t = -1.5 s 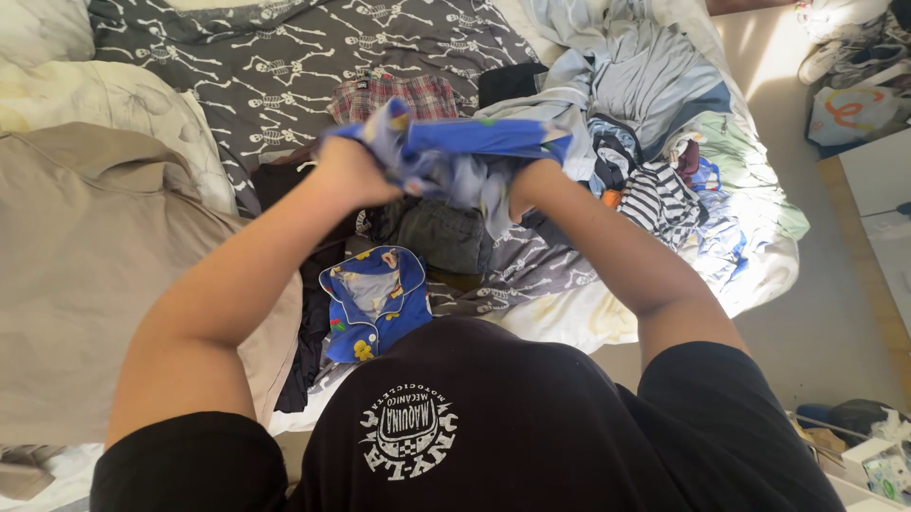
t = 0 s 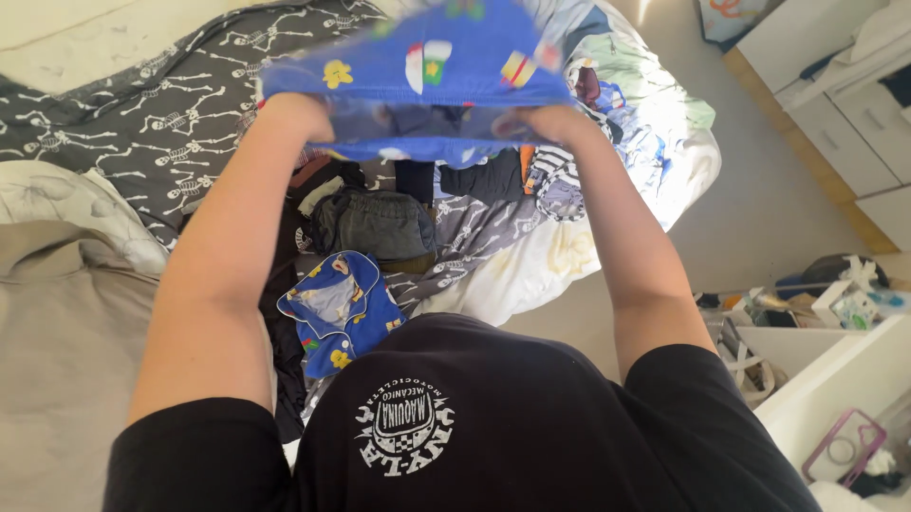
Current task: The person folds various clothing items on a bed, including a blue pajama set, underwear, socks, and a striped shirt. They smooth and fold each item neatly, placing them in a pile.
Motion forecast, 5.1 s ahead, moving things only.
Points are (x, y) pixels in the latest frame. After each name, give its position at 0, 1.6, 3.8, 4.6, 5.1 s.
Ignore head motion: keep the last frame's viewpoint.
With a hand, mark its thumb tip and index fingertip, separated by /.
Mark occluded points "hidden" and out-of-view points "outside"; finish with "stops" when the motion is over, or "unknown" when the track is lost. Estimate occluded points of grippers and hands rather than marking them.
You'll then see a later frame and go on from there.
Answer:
blue patterned pajama shorts: (420, 82) (499, 114) (585, 140) (479, 243) (485, 224)
left hand: (325, 126)/(321, 106) (485, 43)/(468, 44) (552, 121)/(549, 107) (436, 311)/(446, 302) (472, 191)/(474, 164)
right hand: (503, 115)/(501, 123) (603, 65)/(612, 84) unknown

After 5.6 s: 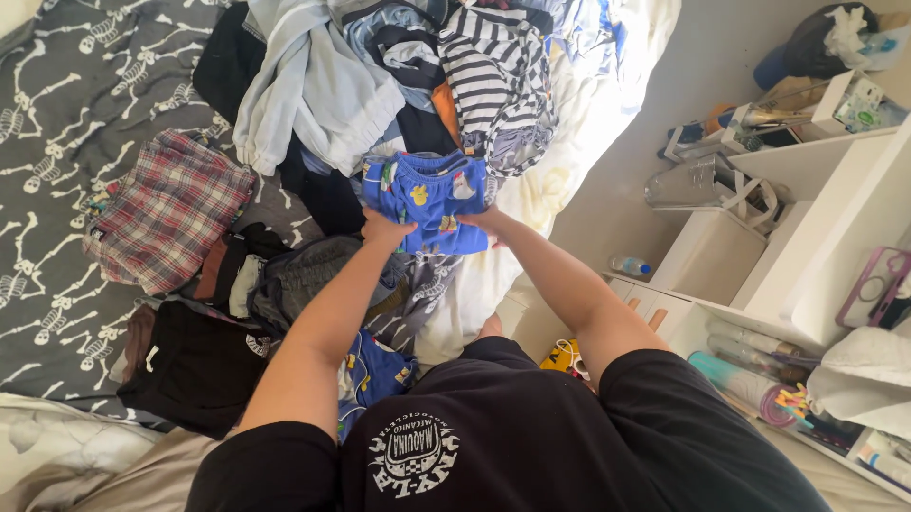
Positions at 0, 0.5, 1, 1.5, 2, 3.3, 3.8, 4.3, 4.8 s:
blue patterned pajama shorts: (427, 203) (429, 218) (301, 272) (264, 355) (318, 330) (309, 306) (307, 261) stops
black and white striped garment: (491, 74) (491, 74) (491, 74) (491, 74) (491, 74) (491, 74) (481, 91) (479, 79) (526, 93)
left hand: (417, 224)/(368, 207) (395, 230)/(394, 222) (249, 293)/(254, 282) (224, 377)/(211, 363) (320, 366)/(295, 357) (396, 270)/(390, 254) (447, 170)/(428, 164) (461, 117)/(427, 140) (493, 148)/(498, 145)
right hand: (455, 218)/(475, 209) (470, 223)/(472, 225) (359, 234)/(352, 229) (304, 295)/(291, 252) (388, 319)/(368, 293) (461, 255)/(455, 242) (501, 166)/(507, 147) (496, 98)/(521, 91) (527, 147)/(540, 140)

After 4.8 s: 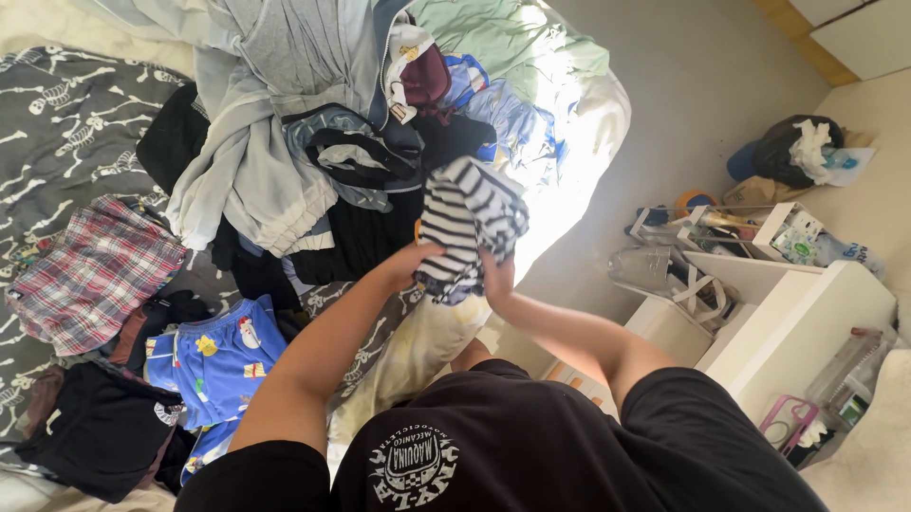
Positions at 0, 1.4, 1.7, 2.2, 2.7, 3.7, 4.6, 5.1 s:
black and white striped garment: (467, 225) (423, 310) stops
maroon bra: (424, 77) (408, 113) (379, 141) (311, 283) (233, 339) (181, 419) (173, 443) (153, 434)
left hand: (441, 248)/(450, 239) (383, 226)/(368, 206) (405, 197)/(346, 152) (372, 201)/(360, 177) (231, 321)/(259, 304) (192, 388)/(183, 352) (155, 404)/(112, 366) (105, 405)/(46, 412)
right hand: (481, 246)/(498, 233) (421, 113)/(418, 110) (401, 126)/(392, 122) (307, 276)/(283, 258) (213, 216)/(198, 154) (193, 357)/(128, 354) (162, 384)/(138, 365) (163, 386)/(142, 351)

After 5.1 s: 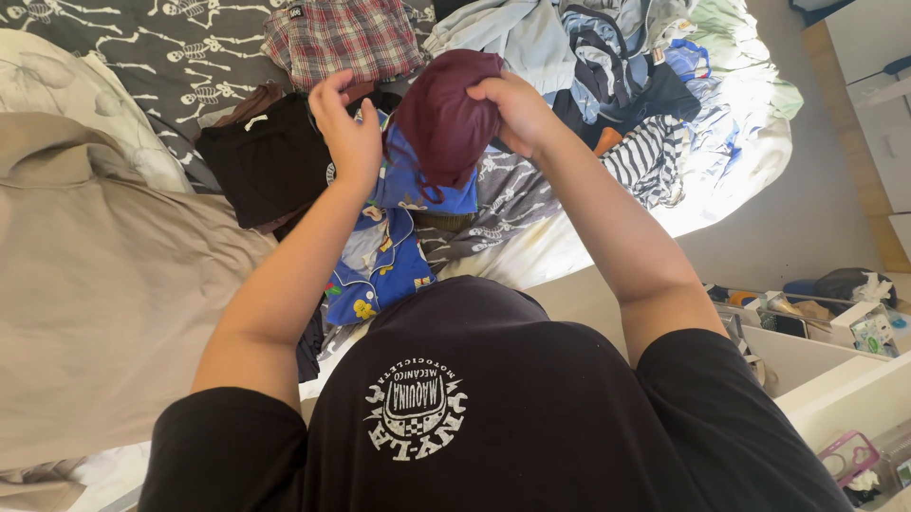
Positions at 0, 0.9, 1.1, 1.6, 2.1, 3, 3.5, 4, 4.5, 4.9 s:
maroon bra: (448, 114) (409, 126) (453, 178) (433, 272) (501, 249) (483, 216) (497, 217) stops
black ankle sock: hidden hidden hidden hidden hidden (425, 125) (425, 125) (428, 138) (446, 89) (427, 130)
black ankle sock: hidden hidden hidden hidden hidden (424, 103) (424, 103) (425, 112) (446, 78) (484, 16)
left hand: (372, 103)/(355, 72) (381, 129)/(403, 114) (420, 171)/(435, 152) (410, 268)/(411, 250) (462, 241)/(466, 237) (463, 250)/(438, 220) (453, 151)/(437, 127) (444, 145)/(411, 134) (442, 83)/(430, 85) (404, 111)/(402, 99)
right hand: (474, 88)/(458, 67) (460, 149)/(422, 177) (481, 160)/(421, 172) (447, 269)/(437, 249) (516, 239)/(499, 231) (497, 220)/(505, 193) (480, 163)/(479, 145) (432, 114)/(425, 101) (456, 58)/(456, 48) (529, 20)/(516, 32)

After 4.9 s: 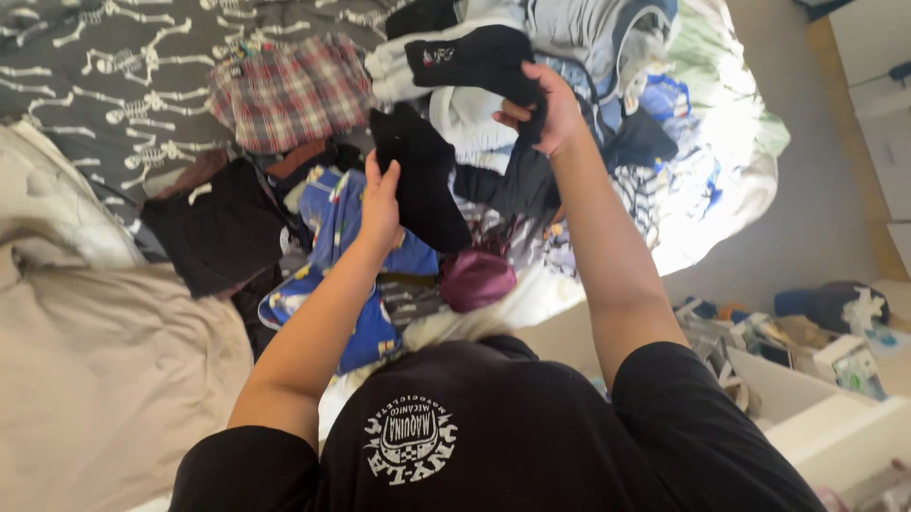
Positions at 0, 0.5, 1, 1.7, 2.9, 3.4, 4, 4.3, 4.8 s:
black ankle sock: (423, 178) (409, 197) (408, 210) (429, 238) (418, 233) (407, 232) (428, 233) (428, 230) (435, 226)
black ankle sock: (481, 61) (505, 169) (490, 200) (425, 201) (425, 230) (428, 242) (434, 228) (434, 226) (443, 222)
left hand: (397, 161)/(396, 146) (392, 195)/(382, 171) (392, 208)/(361, 192) (410, 202)/(409, 183) (396, 219)/(397, 196) (394, 222)/(381, 209) (391, 197)/(380, 188) (403, 197)/(394, 199) (396, 211)/(392, 200)
right hand: (529, 68)/(516, 79) (522, 150)/(499, 154) (502, 185)/(486, 186) (437, 170)/(442, 163) (454, 274)/(457, 232) (445, 278)/(455, 258) (469, 257)/(464, 231) (472, 256)/(469, 222) (484, 238)/(494, 230)

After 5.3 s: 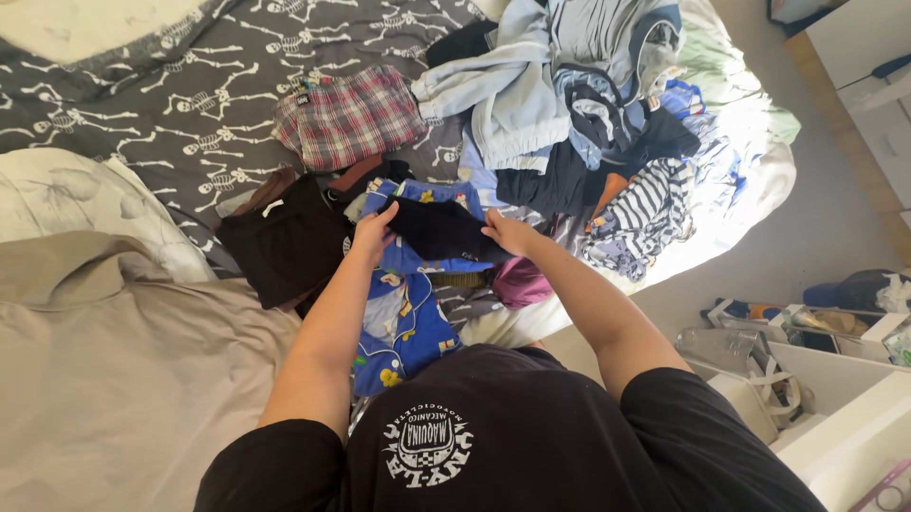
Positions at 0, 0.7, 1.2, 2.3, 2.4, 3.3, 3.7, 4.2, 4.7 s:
black ankle sock: (436, 232) (403, 155) (426, 158) (430, 168) (431, 172) (418, 146) (424, 167) (400, 169) (411, 203)
black ankle sock: (443, 228) (411, 148) (433, 152) (436, 162) (437, 166) (426, 141) (430, 161) (407, 163) (416, 189)
left hand: (398, 211)/(393, 210) (358, 130)/(415, 109) (388, 131)/(429, 121) (403, 112)/(448, 120) (407, 114)/(449, 124) (380, 90)/(421, 55) (432, 133)/(425, 101) (365, 108)/(388, 92) (410, 265)/(428, 212)
right hand: (482, 231)/(490, 223) (446, 215)/(417, 187) (472, 142)/(462, 131) (460, 148)/(456, 108) (456, 151)/(452, 107) (441, 184)/(427, 166) (438, 178)/(418, 171) (413, 172)/(399, 169) (426, 147)/(386, 163)

